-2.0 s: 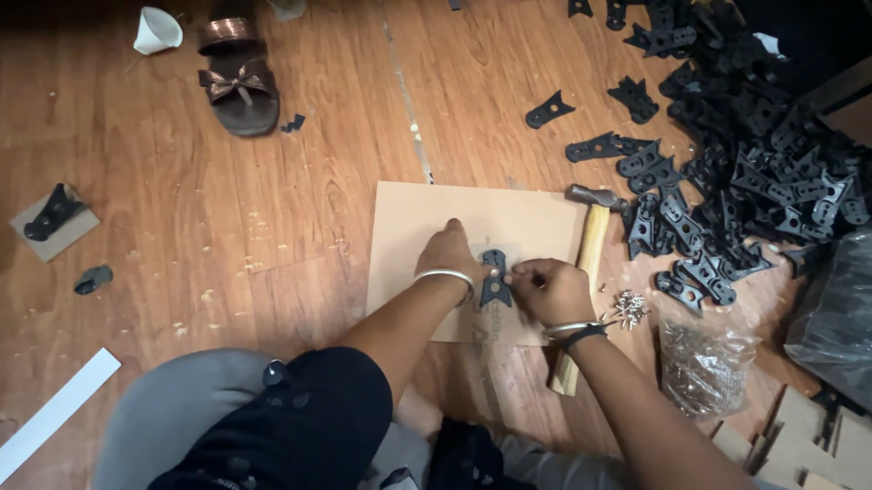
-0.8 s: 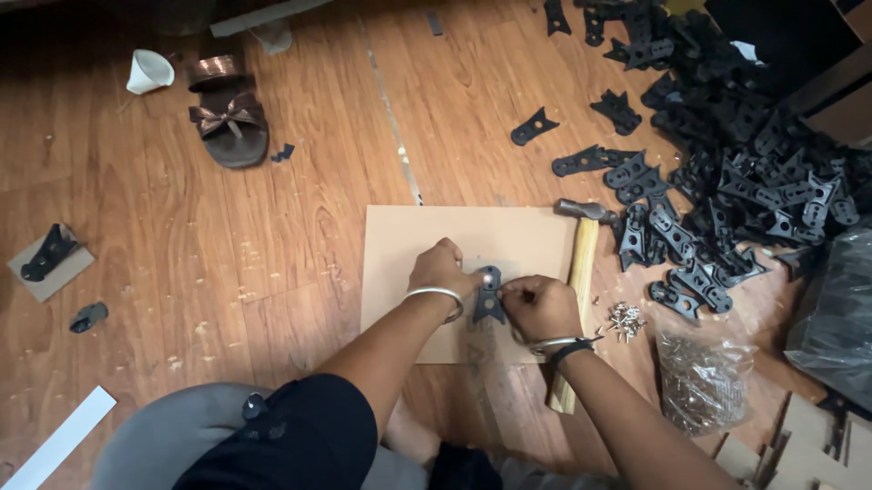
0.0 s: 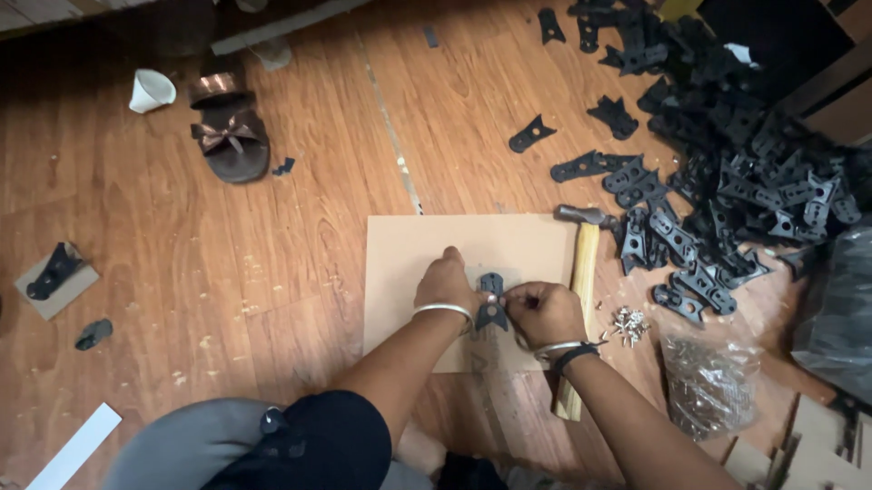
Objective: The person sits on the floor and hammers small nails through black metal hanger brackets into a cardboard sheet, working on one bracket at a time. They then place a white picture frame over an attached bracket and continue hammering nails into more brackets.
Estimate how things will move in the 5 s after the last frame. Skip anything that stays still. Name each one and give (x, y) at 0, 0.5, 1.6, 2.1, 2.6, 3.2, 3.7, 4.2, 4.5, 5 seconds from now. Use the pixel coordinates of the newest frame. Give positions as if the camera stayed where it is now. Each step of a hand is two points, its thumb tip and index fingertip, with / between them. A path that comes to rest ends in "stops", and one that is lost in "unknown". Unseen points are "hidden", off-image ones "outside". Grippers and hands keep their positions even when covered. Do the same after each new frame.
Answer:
left hand: (491, 300)/(455, 266) (491, 300)/(457, 267) (490, 307)/(457, 271) (487, 306)/(454, 265) (486, 300)/(460, 266) (486, 300)/(455, 264) (480, 300)/(456, 265) (467, 296)/(454, 266) (463, 294)/(451, 268) (477, 300)/(452, 270)
right hand: (508, 302)/(508, 301) (616, 301)/(630, 294) (611, 305)/(615, 301) unknown

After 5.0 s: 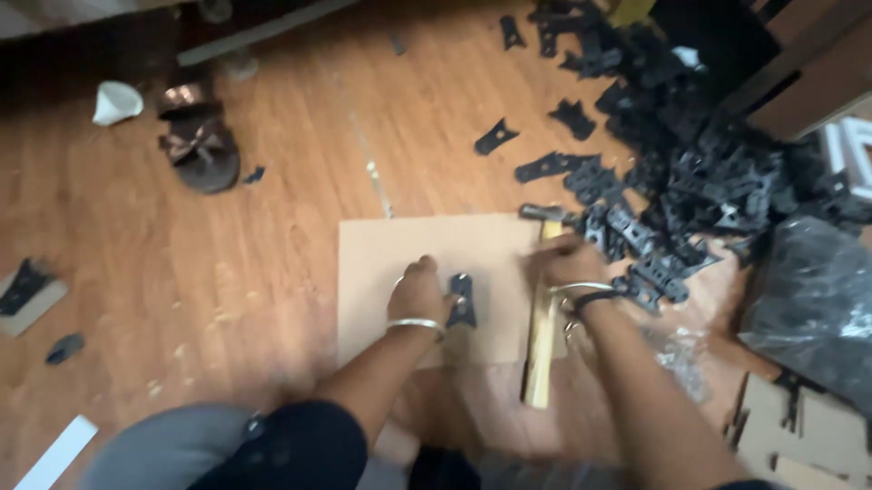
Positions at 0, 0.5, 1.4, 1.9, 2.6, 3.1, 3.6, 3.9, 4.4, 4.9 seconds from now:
wooden-handled hammer: (544, 297) (544, 297) (544, 297) (544, 297) (544, 297) (544, 297) (544, 297) (548, 286) (580, 313) (526, 298)
right hand: (517, 275)/(530, 263) (486, 319)/(499, 315) (474, 335)/(484, 330) (484, 332)/(489, 340) (481, 335)/(488, 342) (479, 336)/(486, 341) (535, 284)/(555, 281) (533, 305)/(567, 296) (583, 349)/(579, 335) (555, 343)/(566, 323)

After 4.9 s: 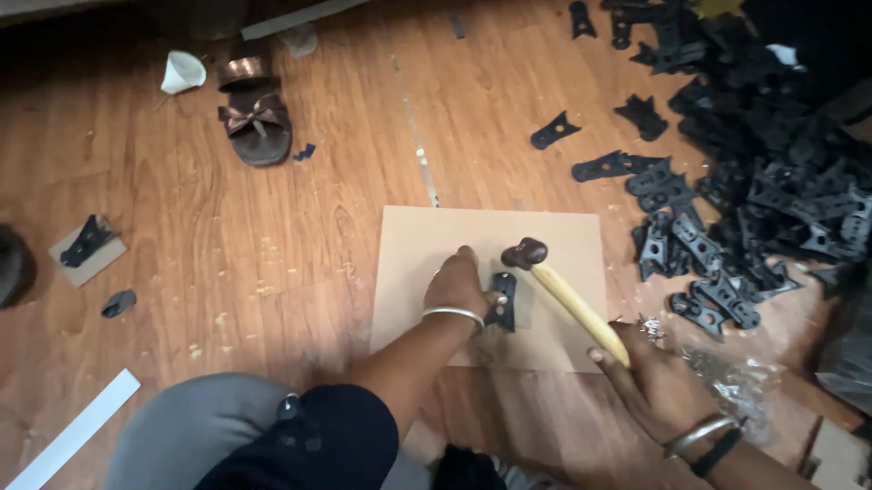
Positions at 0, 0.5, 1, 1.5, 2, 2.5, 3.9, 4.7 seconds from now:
wooden-handled hammer: (572, 304) (654, 289) (549, 309) (544, 286) (561, 273) stops
left hand: (499, 300)/(470, 267) (500, 301)/(466, 266) (494, 298)/(464, 265) (488, 288)/(461, 256) (488, 307)/(459, 273) (567, 372)/(573, 366) (488, 304)/(471, 277) (486, 299)/(471, 274)
right hand: (598, 354)/(611, 333) (620, 341)/(628, 323) (582, 339)/(591, 329) (555, 334)/(547, 342) (642, 323)/(644, 320) (628, 327)/(637, 327) (518, 290)/(515, 293) (515, 288)/(515, 294)

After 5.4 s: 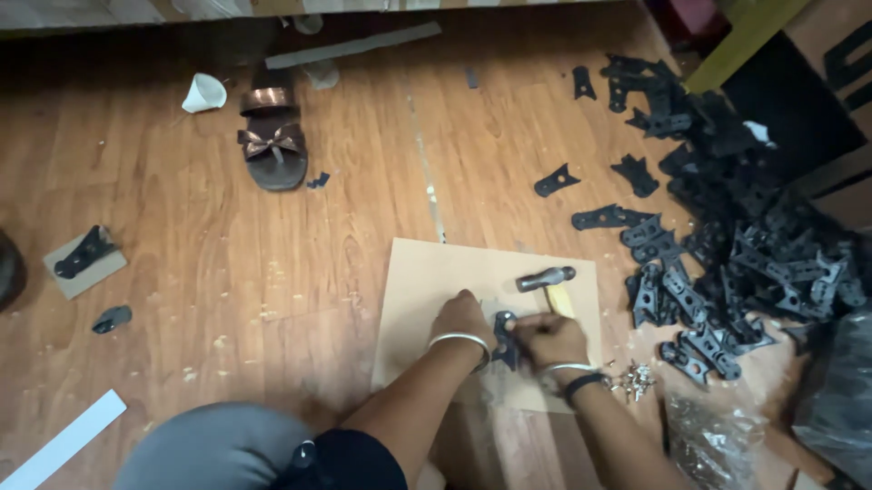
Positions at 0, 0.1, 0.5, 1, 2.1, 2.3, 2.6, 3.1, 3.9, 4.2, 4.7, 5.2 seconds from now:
wooden-handled hammer: (563, 310) (563, 310) (595, 347) (585, 359) (584, 335) (585, 320) (581, 331) (581, 331) (592, 329) (623, 354) (552, 362) (633, 348)
left hand: (490, 338)/(468, 309) (493, 344)/(469, 313) (499, 350)/(465, 311) (496, 349)/(467, 311) (492, 347)/(463, 325) (487, 348)/(460, 328) (486, 348)/(459, 329) (480, 345)/(463, 327) (494, 357)/(462, 332) (495, 358)/(463, 333) (488, 348)/(467, 329) (485, 346)/(458, 305)
right hand: (519, 321)/(524, 326) (542, 323)/(549, 331) (586, 378)/(607, 382) (618, 416)/(620, 379) (593, 389)/(599, 370) (578, 363)/(594, 347) (517, 363)/(534, 332) (509, 369)/(519, 339) (592, 383)/(603, 361) (601, 408)/(603, 393) (587, 389)/(592, 385) (588, 391)/(597, 386)

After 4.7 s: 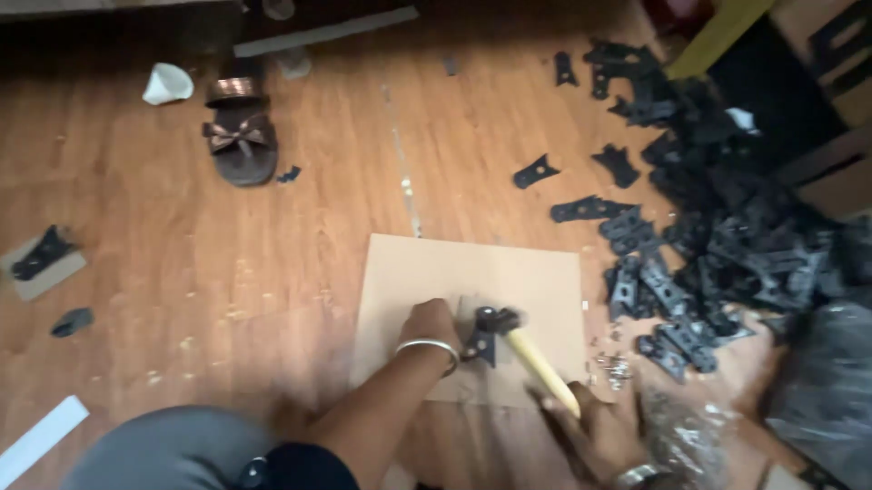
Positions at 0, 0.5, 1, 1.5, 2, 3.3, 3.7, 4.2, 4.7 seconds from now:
wooden-handled hammer: (533, 359) (614, 346) (549, 343) (567, 347) (537, 313) (552, 312) (517, 320) (535, 321) (493, 334)
left hand: (467, 345)/(447, 326) (464, 343)/(438, 301) (461, 315)/(447, 294) (471, 344)/(439, 303) (483, 353)/(452, 308) (443, 306)/(414, 264) (452, 334)/(417, 277) (454, 329)/(418, 273) (453, 325)/(417, 271)
right hand: (567, 387)/(574, 383) (568, 390)/(578, 384) (567, 382)/(581, 385) (589, 377)/(595, 372) (530, 347)/(534, 363) (544, 355)/(554, 373) (508, 379)/(528, 379) (507, 371)/(524, 371) (510, 367)/(531, 360)

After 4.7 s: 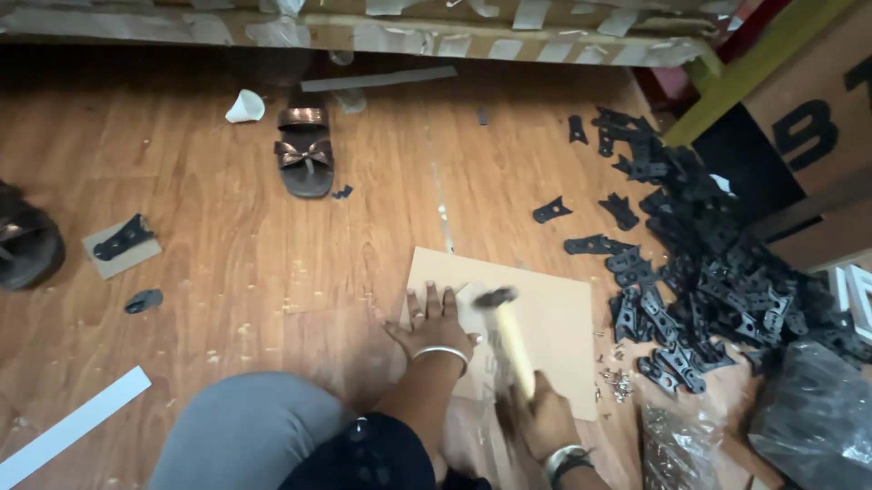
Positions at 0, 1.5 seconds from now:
wooden-handled hammer: (515, 347) (569, 353)
left hand: (480, 338)/(450, 290) (471, 335)/(452, 309)
right hand: (529, 377)/(545, 373) (550, 375)/(572, 381)

